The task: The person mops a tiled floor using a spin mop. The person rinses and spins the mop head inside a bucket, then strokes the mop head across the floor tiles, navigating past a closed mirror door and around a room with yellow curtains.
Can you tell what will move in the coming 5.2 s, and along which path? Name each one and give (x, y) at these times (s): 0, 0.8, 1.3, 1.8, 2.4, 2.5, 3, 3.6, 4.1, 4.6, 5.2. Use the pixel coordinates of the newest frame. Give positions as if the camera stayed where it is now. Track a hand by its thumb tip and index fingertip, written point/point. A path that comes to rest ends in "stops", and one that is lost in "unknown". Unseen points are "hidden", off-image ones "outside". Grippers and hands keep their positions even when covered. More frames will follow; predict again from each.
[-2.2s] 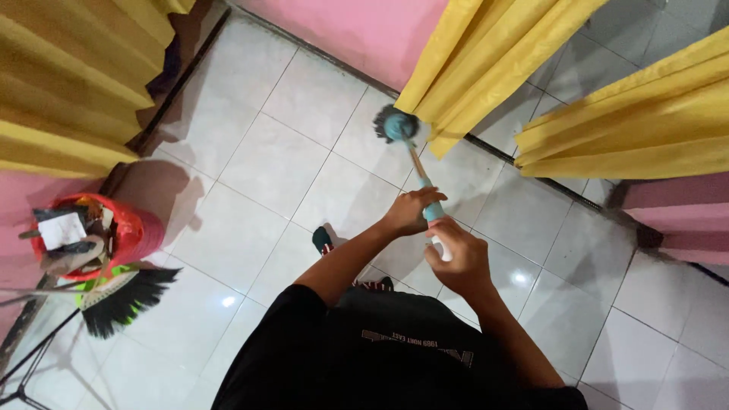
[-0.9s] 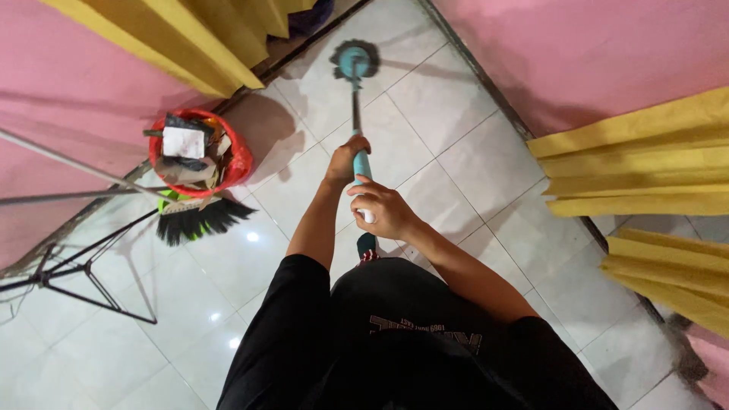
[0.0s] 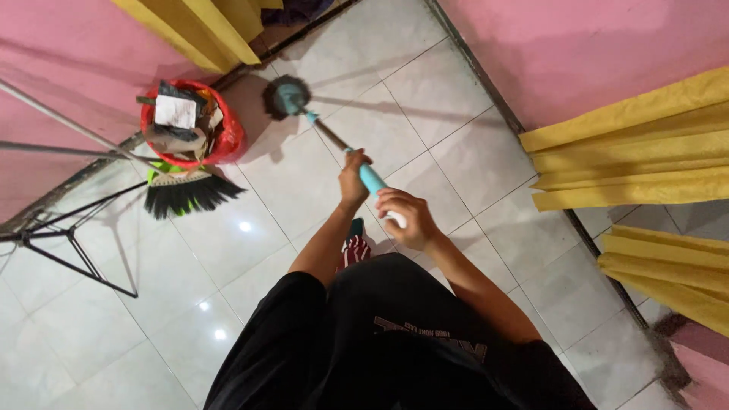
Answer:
turquoise spin mop: (342, 146) (318, 240) (250, 142) (255, 139) (267, 161) (271, 158) (329, 150) (465, 218) (410, 156) (345, 101) (463, 177)
left hand: (366, 168)/(368, 160) (349, 253)/(348, 248) (295, 195)/(273, 159) (291, 187)/(284, 148) (286, 202)/(279, 154) (293, 198)/(286, 154) (360, 181)/(350, 153) (448, 243)/(460, 236) (393, 178)/(404, 176) (348, 125)/(354, 116) (449, 197)/(455, 187)
right hand: (388, 216)/(384, 215) (371, 325)/(371, 326) (283, 193)/(281, 191) (277, 192)/(274, 188) (285, 218)/(280, 212) (275, 208)/(272, 199) (347, 226)/(351, 225) (415, 279)/(428, 280) (351, 215)/(361, 215) (349, 174)/(347, 170) (444, 255)/(448, 252)

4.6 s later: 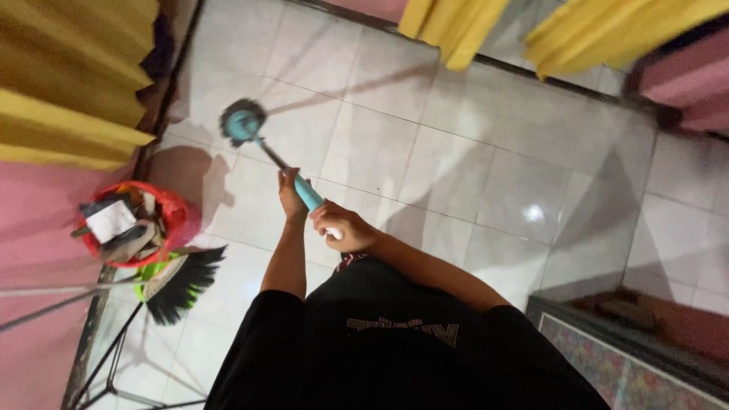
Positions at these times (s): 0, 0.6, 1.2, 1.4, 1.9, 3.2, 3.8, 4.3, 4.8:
turquoise spin mop: (285, 170) (426, 164) (492, 213) (450, 216) (325, 215) (558, 289) (571, 185) (570, 204) (553, 300)
left hand: (302, 181)/(302, 170) (426, 182)/(426, 170) (472, 224)/(481, 220) (435, 225)/(443, 221) (328, 226)/(333, 214) (543, 310)/(552, 298) (520, 253)/(531, 220) (521, 259)/(533, 224) (543, 325)/(543, 315)
right hand: (328, 234)/(324, 234) (453, 247)/(455, 243) (478, 281)/(483, 281) (434, 292)/(439, 291) (344, 298)/(339, 294) (565, 356)/(572, 355) (544, 231)/(551, 225) (546, 259)/(549, 250) (580, 400)/(587, 389)

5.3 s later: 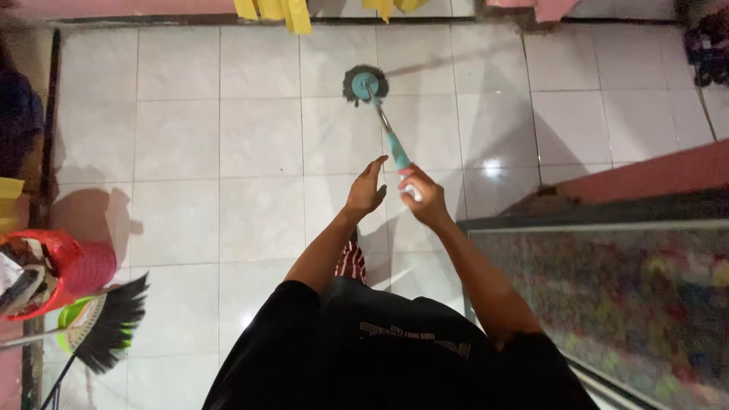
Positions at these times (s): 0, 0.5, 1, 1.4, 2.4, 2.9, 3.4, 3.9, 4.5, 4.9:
turquoise spin mop: (388, 131) (374, 52) (385, 39) (385, 74) (373, 203) (314, 214) (202, 250) (294, 223) (422, 245) (337, 259)
left hand: (384, 189)/(385, 157) (367, 148)/(361, 118) (362, 130)/(357, 102) (358, 132)/(357, 103) (396, 227)/(402, 209) (331, 227)/(332, 224) (228, 250)/(224, 238) (312, 231)/(304, 216) (418, 267)/(422, 253) (337, 264)/(349, 260)
right hand: (404, 192)/(403, 187) (384, 83)/(383, 79) (397, 90)/(395, 85) (392, 115)/(392, 110) (395, 279)/(396, 269) (323, 308)/(326, 300) (253, 305)/(243, 301) (327, 304)/(321, 300) (381, 332)/(379, 324) (291, 360)/(295, 355)

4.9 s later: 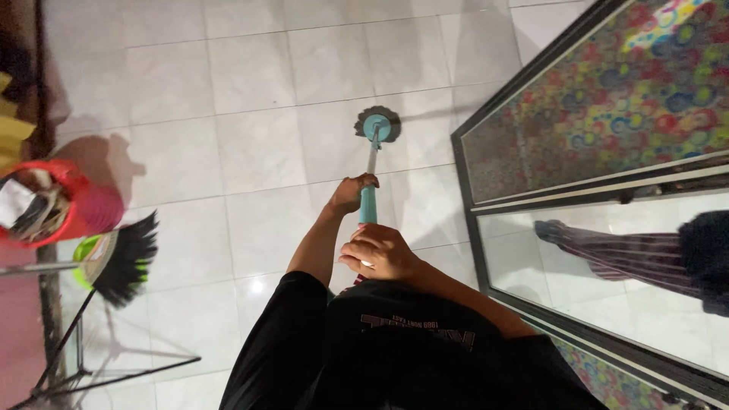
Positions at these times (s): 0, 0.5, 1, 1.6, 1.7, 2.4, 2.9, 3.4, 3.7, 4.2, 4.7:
turquoise spin mop: (370, 178) (253, 211) (307, 210) (486, 213) (485, 212) (495, 112) (509, 150) (513, 200) (505, 208) (418, 209) (336, 205)
left hand: (365, 191)/(376, 186) (272, 221)/(273, 207) (324, 212)/(320, 201) (470, 224)/(478, 216) (468, 225)/(476, 216) (452, 175)/(454, 143) (470, 189)/(478, 156) (495, 228)/(510, 209) (492, 225)/(499, 214) (413, 219)/(416, 210) (325, 200)/(326, 196)
right hand: (342, 258)/(346, 252) (277, 277)/(263, 274) (338, 281)/(330, 281) (504, 284)/(504, 278) (505, 288)/(506, 286) (492, 150)/(499, 145) (514, 205)/(522, 205) (538, 259)/(546, 256) (527, 272)/(538, 272) (453, 281)/(458, 273) (373, 265)/(377, 263)

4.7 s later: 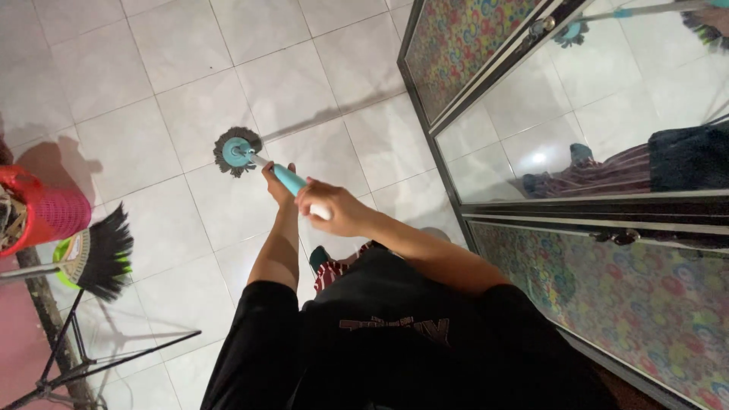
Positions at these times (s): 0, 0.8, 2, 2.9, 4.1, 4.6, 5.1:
turquoise spin mop: (275, 170) (412, 162) (159, 274) (114, 228) (6, 203) (8, 206) (101, 239)
left hand: (272, 168)/(274, 164) (417, 174)/(415, 161) (207, 255)/(192, 244) (189, 215)/(168, 212) (88, 194)/(72, 186) (95, 195)/(75, 185) (172, 222)/(160, 216)
right hand: (309, 219)/(311, 216) (391, 228)/(400, 228) (177, 356)/(166, 362) (175, 246)/(166, 247) (61, 208)/(49, 211) (58, 219)/(47, 220) (144, 263)/(134, 263)

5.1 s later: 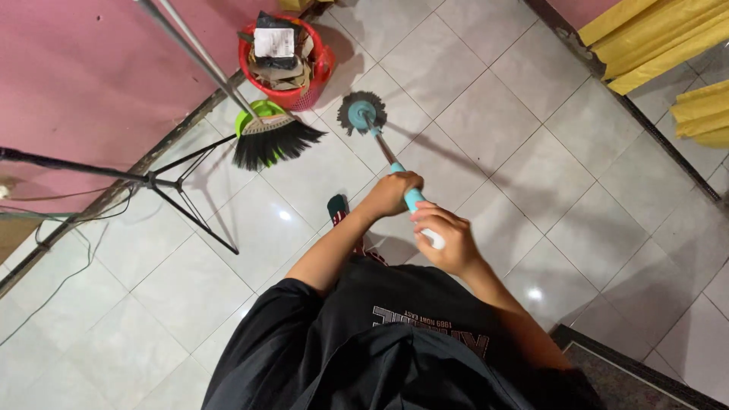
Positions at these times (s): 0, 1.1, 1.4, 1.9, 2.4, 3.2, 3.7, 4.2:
turquoise spin mop: (395, 167) (303, 240) (272, 261) (295, 245) (363, 268) (229, 238) (224, 246) (220, 265)
left hand: (415, 201)/(416, 189) (332, 248)/(331, 243) (299, 264)/(300, 259) (319, 245)/(321, 241) (380, 267)/(380, 262) (264, 256)/(256, 233) (261, 275)/(256, 248) (263, 291)/(256, 262)
right hand: (419, 232)/(420, 229) (310, 327)/(308, 324) (308, 334)/(303, 329) (344, 312)/(339, 311) (399, 354)/(393, 351) (279, 303)/(276, 305) (272, 329)/(268, 330) (263, 342)/(258, 343)

